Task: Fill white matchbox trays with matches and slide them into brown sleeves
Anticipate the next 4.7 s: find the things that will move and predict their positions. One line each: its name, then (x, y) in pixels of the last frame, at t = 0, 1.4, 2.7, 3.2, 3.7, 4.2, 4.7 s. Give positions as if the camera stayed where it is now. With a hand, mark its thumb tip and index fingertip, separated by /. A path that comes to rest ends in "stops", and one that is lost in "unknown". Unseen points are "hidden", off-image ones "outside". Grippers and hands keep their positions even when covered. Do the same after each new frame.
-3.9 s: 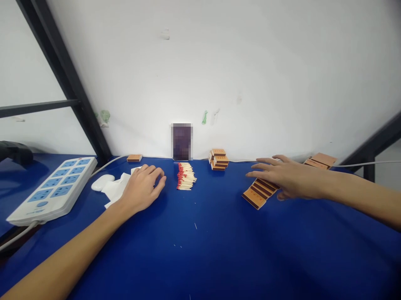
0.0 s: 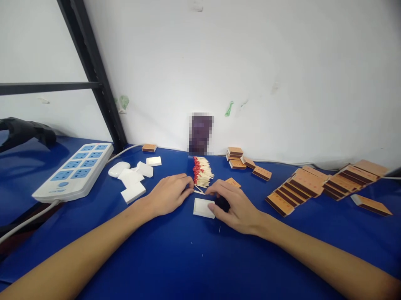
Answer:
left hand: (192, 189)/(192, 192) (187, 182)/(191, 182) (192, 180)/(195, 183) (187, 178)/(188, 184) (187, 189)/(191, 185) (194, 193)/(193, 193) (193, 189)/(199, 193)
right hand: (210, 205)/(208, 198) (212, 200)/(200, 197) (209, 199)/(199, 202) (210, 198)/(202, 203) (218, 187)/(213, 200) (216, 188)/(213, 201) (215, 191)/(209, 196)

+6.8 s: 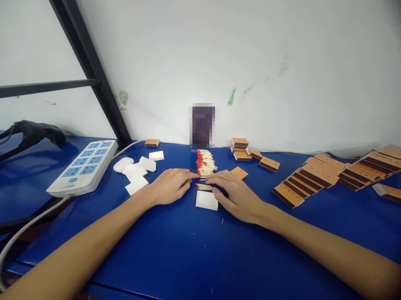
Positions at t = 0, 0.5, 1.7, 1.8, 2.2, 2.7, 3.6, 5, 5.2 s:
left hand: (191, 181)/(202, 177) (191, 182)/(202, 176) (195, 182)/(202, 178) (195, 182)/(201, 178) (195, 183)/(202, 179) (193, 185)/(201, 183) (191, 182)/(204, 176) (200, 187)/(202, 182) (203, 187)/(201, 184)

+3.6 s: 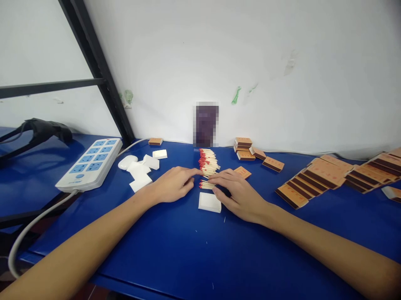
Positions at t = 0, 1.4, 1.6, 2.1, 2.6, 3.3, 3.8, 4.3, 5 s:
left hand: (193, 180)/(207, 175) (203, 185)/(205, 180) (205, 185)/(204, 182) (206, 185)/(203, 184) (207, 184)/(202, 185) (206, 190)/(210, 191) (212, 201)/(218, 203) (214, 202)/(216, 202) (205, 184)/(201, 185)
right hand: (214, 188)/(206, 185) (216, 186)/(210, 186) (216, 182)/(211, 183) (212, 187)/(214, 188) stops

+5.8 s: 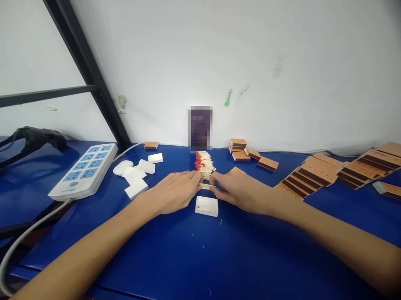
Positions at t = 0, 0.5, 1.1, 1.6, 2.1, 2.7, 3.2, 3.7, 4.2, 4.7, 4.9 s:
small bunch of red-tipped matches: (206, 186) (208, 205) (207, 208) (208, 206) (208, 204) (211, 207) stops
left hand: (201, 188)/(196, 190) (203, 208)/(200, 207) (205, 214)/(201, 211) (206, 214)/(202, 205) (207, 210)/(204, 204) (208, 213)/(201, 201) (194, 184)/(198, 180) (195, 185)/(202, 179) (194, 184)/(196, 178) (194, 184)/(198, 182) (194, 185)/(198, 182)
right hand: (215, 190)/(218, 192) (218, 206)/(221, 213) (215, 207)/(225, 219) (215, 201)/(224, 210) (215, 204)/(222, 210) (210, 179)/(213, 187) (214, 181)/(213, 184) (213, 183)/(207, 183) stops

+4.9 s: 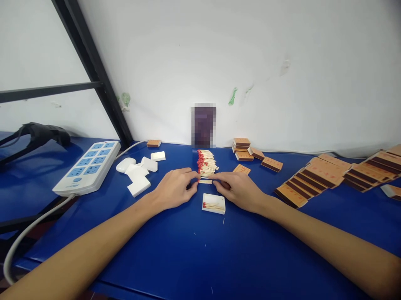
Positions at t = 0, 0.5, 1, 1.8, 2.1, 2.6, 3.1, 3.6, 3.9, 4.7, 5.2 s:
left hand: (196, 183)/(200, 181) (193, 182)/(200, 180) (195, 184)/(200, 178) (196, 184)/(200, 181) (195, 184)/(200, 181) (192, 180)/(201, 174) (192, 181)/(201, 176) (192, 181)/(199, 177) (192, 181)/(200, 178) (193, 181)/(202, 173) (194, 182)/(202, 173)

